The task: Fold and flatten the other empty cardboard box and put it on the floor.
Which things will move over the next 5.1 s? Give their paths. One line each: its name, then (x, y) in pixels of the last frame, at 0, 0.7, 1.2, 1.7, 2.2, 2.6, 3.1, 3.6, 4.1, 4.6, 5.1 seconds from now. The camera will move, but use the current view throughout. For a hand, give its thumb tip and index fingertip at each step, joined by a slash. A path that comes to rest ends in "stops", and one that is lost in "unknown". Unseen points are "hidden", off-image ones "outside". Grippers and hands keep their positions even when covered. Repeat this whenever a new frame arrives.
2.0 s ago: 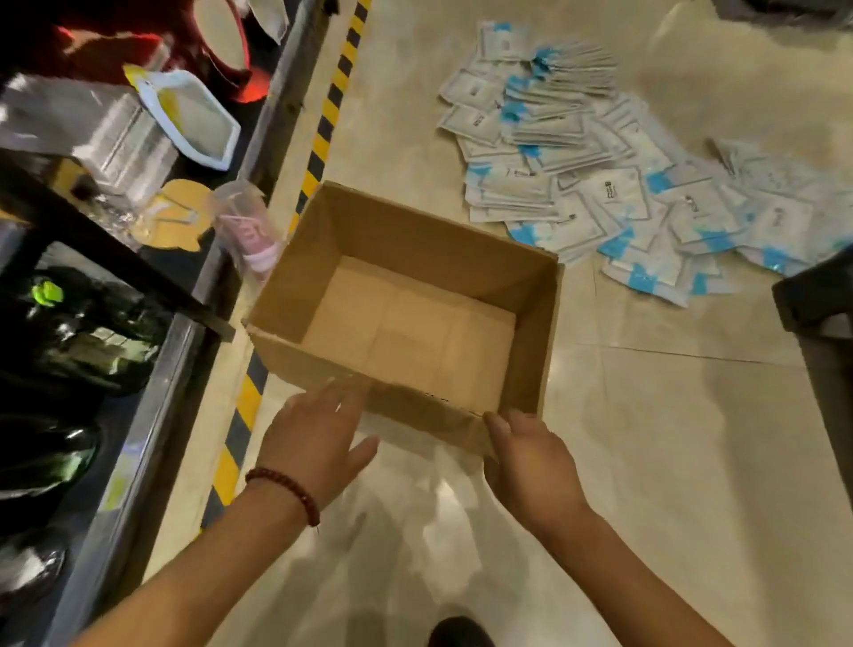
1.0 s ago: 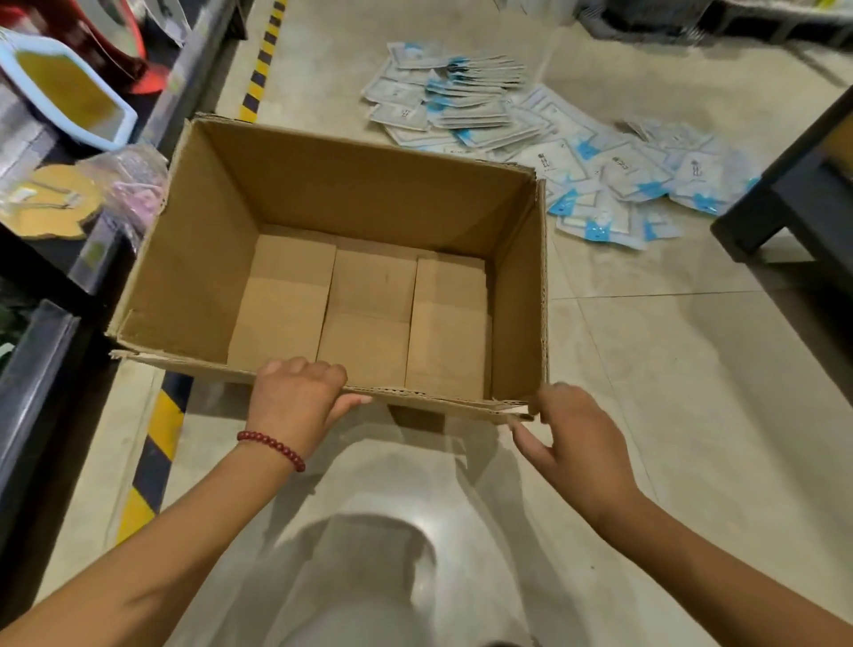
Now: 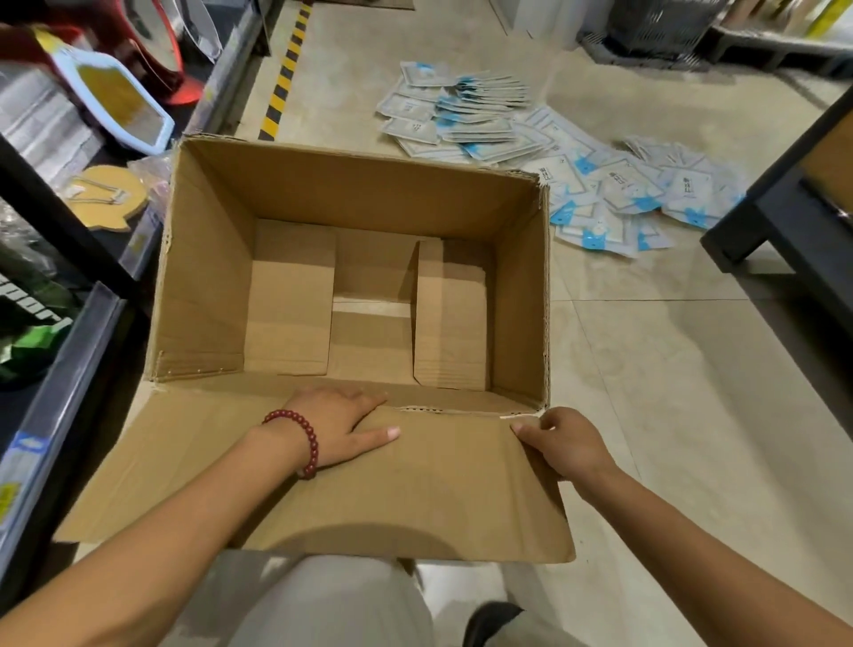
yellow and white cardboard cake box with brown interior: (353, 327) (334, 368) (369, 359) (387, 308) (386, 315) (392, 309) (415, 306) (395, 313) (405, 322) (389, 320) (423, 324)
left hand: (399, 428)/(394, 388) (373, 387)/(383, 337) (322, 292)/(371, 231) (329, 269)/(373, 231) (381, 305)/(384, 254) (375, 296)/(404, 157) (428, 281)/(382, 268) (403, 403)/(435, 341) (439, 458)/(434, 354) (277, 299)/(218, 248) (279, 301)/(217, 329)
right hand: (511, 416)/(533, 443) (505, 289)/(487, 258) (546, 318)/(516, 262) (531, 291)/(504, 240) (519, 268)/(575, 221) (603, 260)/(607, 266) (622, 320)/(610, 305) (653, 344)/(615, 301) (606, 333)/(586, 370) (534, 324)/(568, 325) (574, 335)/(605, 334)

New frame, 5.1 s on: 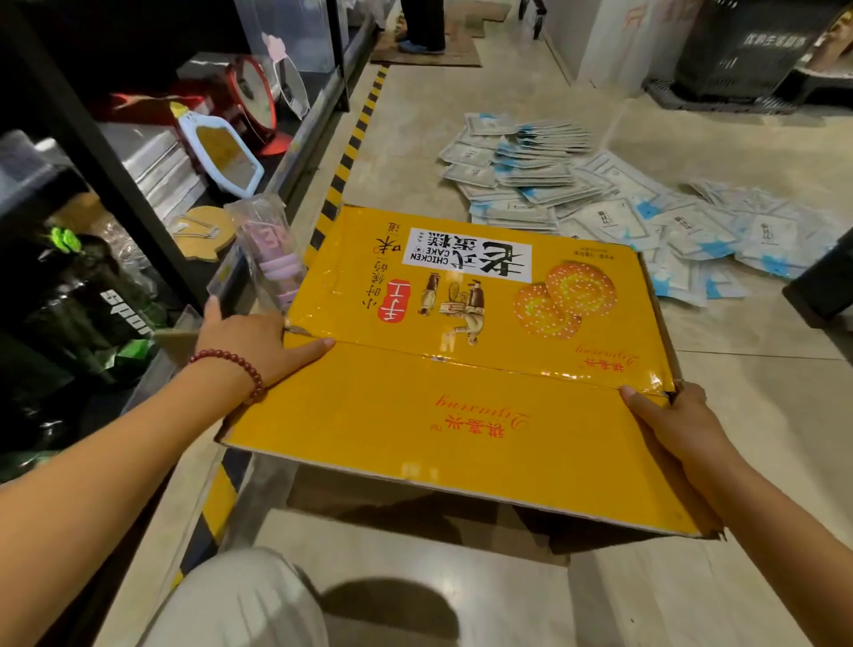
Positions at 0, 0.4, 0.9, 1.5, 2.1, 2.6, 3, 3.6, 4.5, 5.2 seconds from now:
yellow and white cardboard cake box with brown interior: (467, 363) (459, 362) (449, 373) (425, 355) (423, 353) (455, 350) (417, 327) (382, 330) stops
left hand: (335, 333)/(279, 353) (321, 330)/(285, 333) (316, 297)/(294, 282) (525, 439)/(493, 344) (579, 508)/(575, 401) (445, 481)/(523, 403) (295, 380)/(398, 351) (420, 402)/(413, 323) (333, 285)/(341, 269) (398, 370)/(406, 342)
right hand: (625, 386)/(661, 387) (614, 382)/(646, 387) (578, 441)/(588, 446) (579, 369)/(632, 320) (568, 341)/(629, 300) (588, 370)/(651, 364) (507, 384)/(541, 380) (465, 425)/(456, 452) (416, 405)/(407, 370) (486, 363)/(485, 364)

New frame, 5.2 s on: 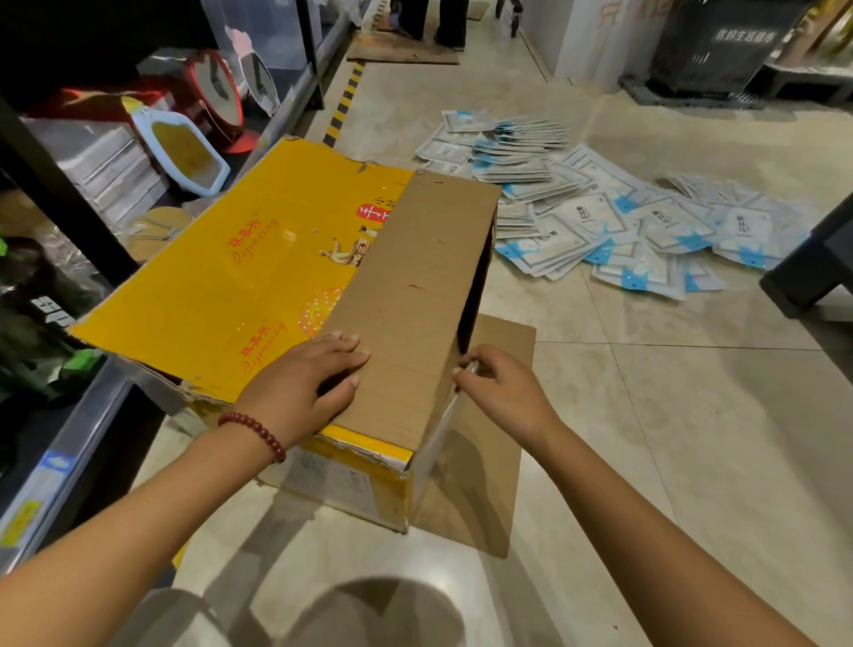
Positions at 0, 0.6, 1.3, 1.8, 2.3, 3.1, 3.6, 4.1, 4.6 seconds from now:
yellow and white cardboard cake box with brown interior: (340, 334) (343, 328) (353, 323) (384, 328) (391, 358) (392, 358) (454, 394) stops
left hand: (357, 375)/(368, 344) (362, 374)/(368, 344) (361, 363)/(372, 339) (392, 306)/(398, 288) (362, 430)/(350, 403) (341, 472)/(340, 441) (386, 464)/(376, 432) (388, 483)/(387, 437) (386, 474)/(390, 435)
right hand: (454, 365)/(454, 365) (486, 314)/(499, 302) (534, 267)/(543, 253) (501, 325)/(498, 316) (470, 427)/(490, 398) (481, 476)/(511, 463) (619, 502)/(632, 492) (457, 426)/(453, 406) (522, 408)/(557, 381)

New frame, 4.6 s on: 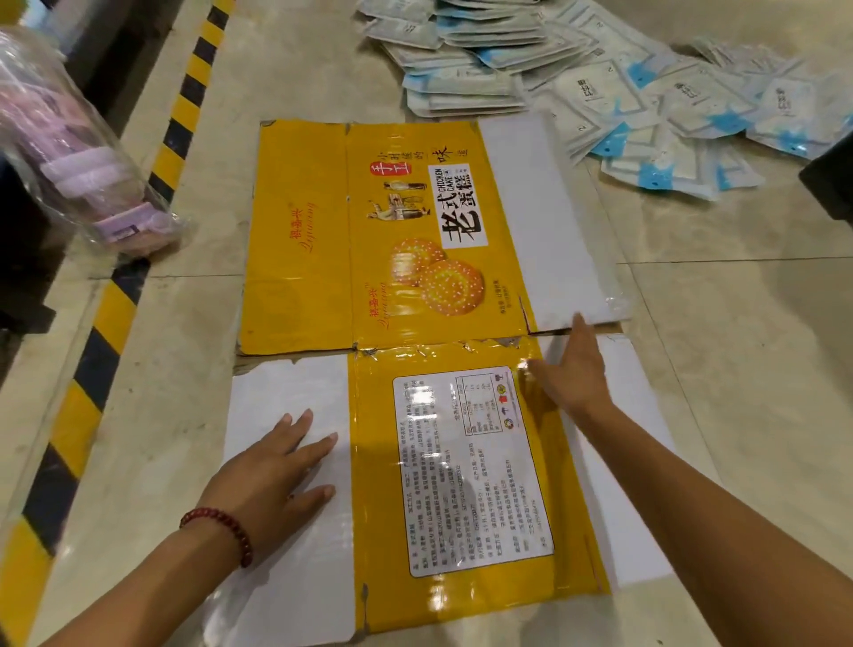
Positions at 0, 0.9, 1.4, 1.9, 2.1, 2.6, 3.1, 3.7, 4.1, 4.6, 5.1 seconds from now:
yellow and white cardboard cake box with brown interior: (437, 350) (439, 355) (445, 357) (454, 362) (467, 357) outside hidden hidden hidden hidden hidden
left hand: (339, 477)/(342, 417) (291, 456)/(232, 452) (287, 418)/(243, 396) (291, 406)/(261, 400) (299, 395)/(261, 400) (451, 284)/(367, 251) unknown
right hand: (525, 360)/(569, 320) (586, 443)/(666, 420) (621, 416)/(674, 411) (645, 400)/(677, 411) (674, 401)/(704, 407) outside unknown

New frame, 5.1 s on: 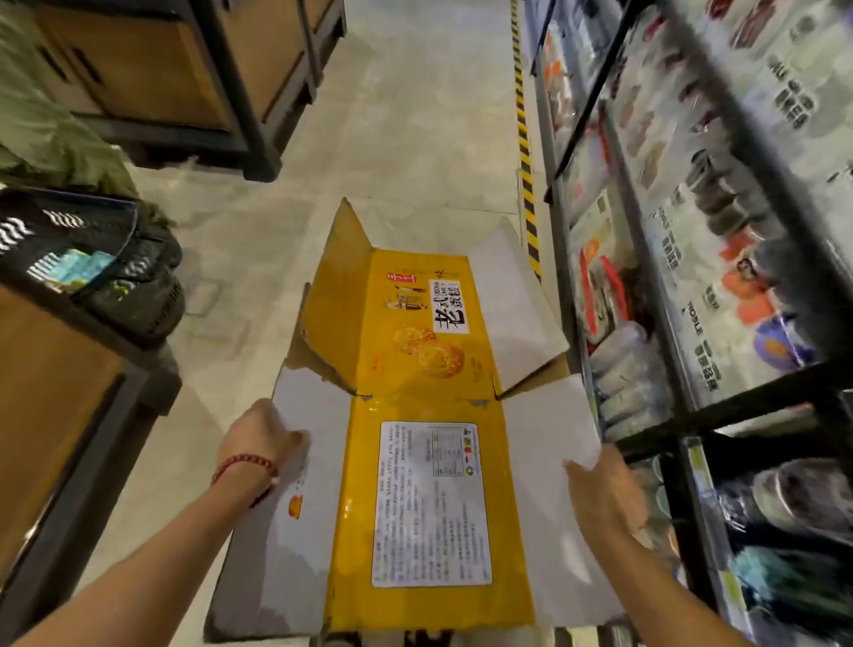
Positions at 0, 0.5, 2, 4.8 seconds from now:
yellow and white cardboard cake box with brown interior: (426, 411) (432, 449) (417, 439) (489, 97)
left hand: (305, 427)/(279, 421) (348, 454)/(333, 452) (348, 489)/(320, 490) unknown
right hand: (560, 449)/(592, 456) (520, 493)/(531, 496) (483, 501)/(510, 504) (591, 111)/(602, 123)

